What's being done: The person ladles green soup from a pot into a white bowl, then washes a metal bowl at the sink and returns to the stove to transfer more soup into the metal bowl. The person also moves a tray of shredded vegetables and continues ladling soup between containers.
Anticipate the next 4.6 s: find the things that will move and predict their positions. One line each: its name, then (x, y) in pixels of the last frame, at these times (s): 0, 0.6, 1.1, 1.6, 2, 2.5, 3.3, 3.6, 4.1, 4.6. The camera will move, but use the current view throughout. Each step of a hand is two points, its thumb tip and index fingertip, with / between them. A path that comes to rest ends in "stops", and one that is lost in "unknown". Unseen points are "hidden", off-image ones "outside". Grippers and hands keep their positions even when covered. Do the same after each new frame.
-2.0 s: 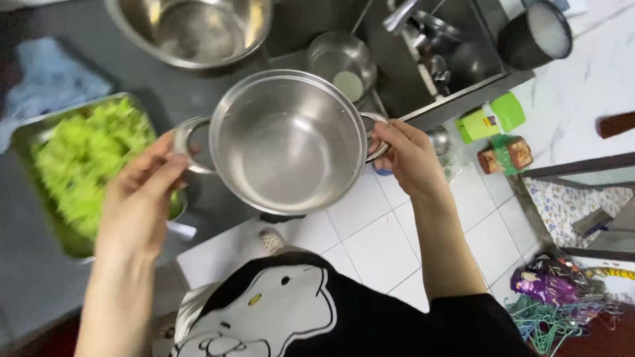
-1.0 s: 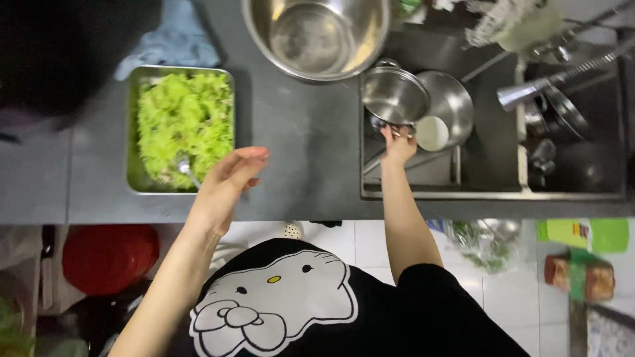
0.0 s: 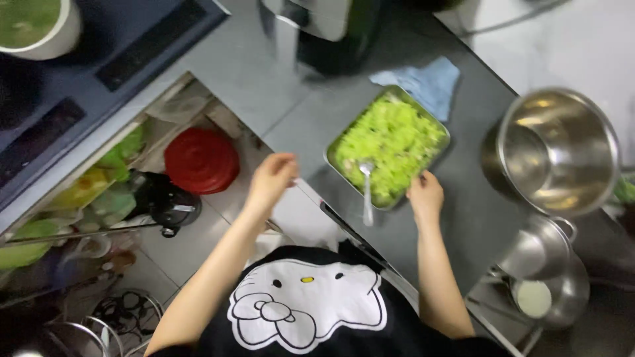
metal tray of shredded green vegetables: (388, 147) (333, 166) (169, 92) outside outside outside stops
metal soup ladle: hidden outside outside outside outside outside outside outside outside (64, 7)
left hand: (296, 165)/(296, 158) (266, 177)/(268, 169) (112, 144)/(109, 135) (103, 34)/(100, 30) (100, 30)/(104, 33) outside outside outside stops
right hand: (416, 177)/(420, 172) (363, 197)/(371, 185) (229, 100)/(229, 85) outside outside outside outside outside outside outside

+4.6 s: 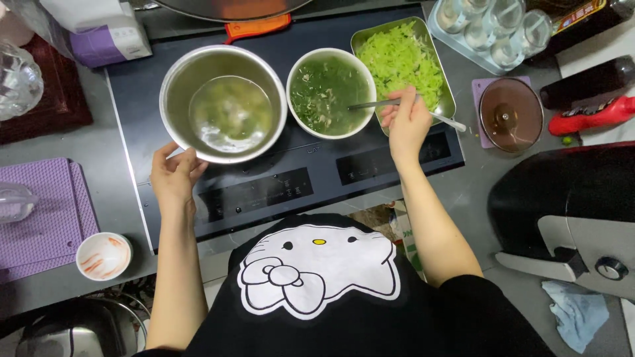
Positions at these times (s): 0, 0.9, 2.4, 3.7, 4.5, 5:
metal soup ladle: (365, 105) (364, 93) (302, 63) (357, 110) (366, 99) (365, 99)
right hand: (411, 89)/(391, 98) (439, 66)/(415, 79) (380, 95)/(362, 87) (401, 91)/(384, 103) (442, 79)/(417, 90) (446, 74)/(421, 87)

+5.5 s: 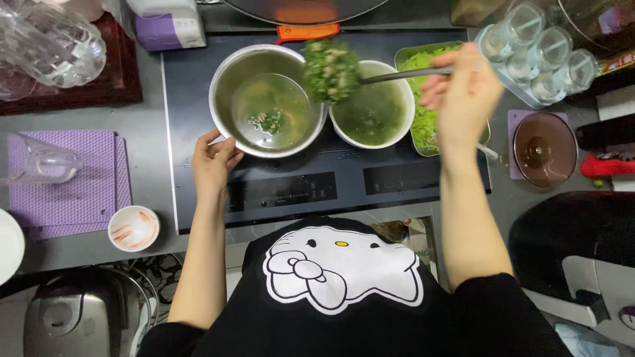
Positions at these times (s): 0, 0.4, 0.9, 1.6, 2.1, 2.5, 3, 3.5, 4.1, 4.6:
metal soup ladle: (365, 79) (290, 92) (294, 116) (279, 123) (389, 79) (403, 95) (396, 126) (408, 111) (393, 77) (277, 102)
right hand: (466, 50)/(435, 65) (320, 114)/(313, 102) (321, 158)/(317, 146) (313, 170)/(308, 155) (436, 123)/(426, 112) (416, 135)/(415, 124) (450, 115)/(426, 125) (482, 98)/(452, 109) (505, 42)/(468, 62) (319, 130)/(310, 118)

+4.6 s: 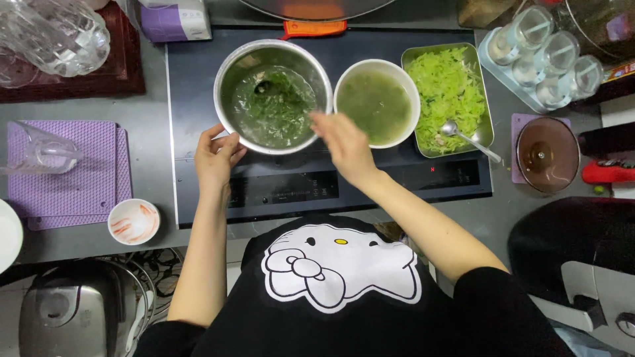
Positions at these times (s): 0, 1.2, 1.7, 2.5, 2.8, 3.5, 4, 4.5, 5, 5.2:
metal soup ladle: (283, 97) (403, 113) (397, 123) (418, 80) (346, 85) (337, 76) (401, 86) (393, 121) (394, 116) (407, 110)
right hand: (325, 127)/(316, 114) (436, 124)/(422, 124) (464, 119)/(438, 125) (545, 54)/(501, 71) (436, 44)/(409, 64) (398, 118)/(387, 106) (424, 122)/(419, 113) (440, 112)/(421, 121) (452, 108)/(428, 119) (474, 100)/(448, 113)

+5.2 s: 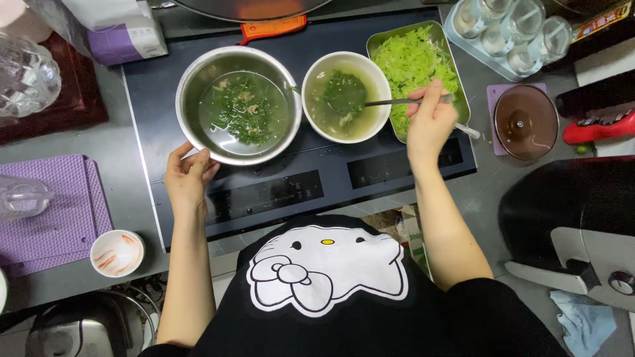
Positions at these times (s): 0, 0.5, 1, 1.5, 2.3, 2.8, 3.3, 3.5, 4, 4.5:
metal soup ladle: (373, 102) (368, 72) (259, 102) (271, 76) (367, 79) (369, 113) (380, 92) (374, 76) (269, 102) (270, 128)
left hand: (205, 152)/(195, 143) (206, 152)/(196, 143) (206, 154)/(195, 144) (207, 154)/(197, 145) (202, 151)/(192, 142) (204, 150)/(194, 141) (204, 151)/(193, 141) (204, 151)/(193, 141) (205, 151)/(193, 140) (276, 83)/(273, 75)
right hand: (437, 83)/(415, 99) (465, 29)/(433, 59) (293, 114)/(283, 106) (333, 112)/(320, 97) (398, 111)/(391, 105) (421, 100)/(403, 108) (447, 69)/(427, 81) (456, 42)/(433, 58) (311, 83)/(300, 89) (306, 172)/(287, 157)

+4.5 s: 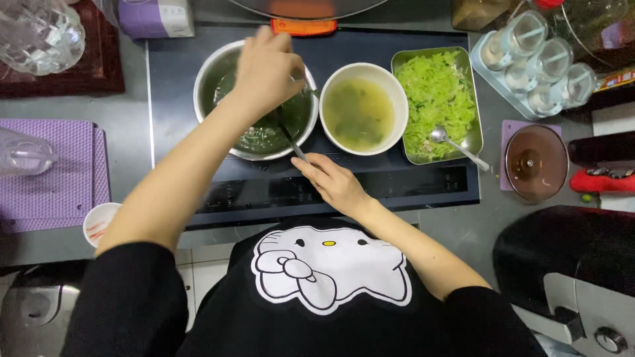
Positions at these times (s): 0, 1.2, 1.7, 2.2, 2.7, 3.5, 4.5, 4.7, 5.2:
metal soup ladle: (284, 129) (392, 87) (374, 124) (380, 125) (370, 89) (310, 77) (371, 133) (376, 126) (378, 91)
left hand: (297, 84)/(295, 76) (203, 123)/(180, 105) (211, 128)/(196, 119) (212, 130)/(198, 118) (210, 138)/(198, 117) stops
right hand: (312, 178)/(296, 160) (422, 131)/(416, 118) (413, 133)/(401, 130) (444, 121)/(426, 124) (449, 67)/(428, 78) (359, 128)/(353, 110) (434, 129)/(415, 134) (443, 120)/(424, 126) (468, 63)/(443, 78)

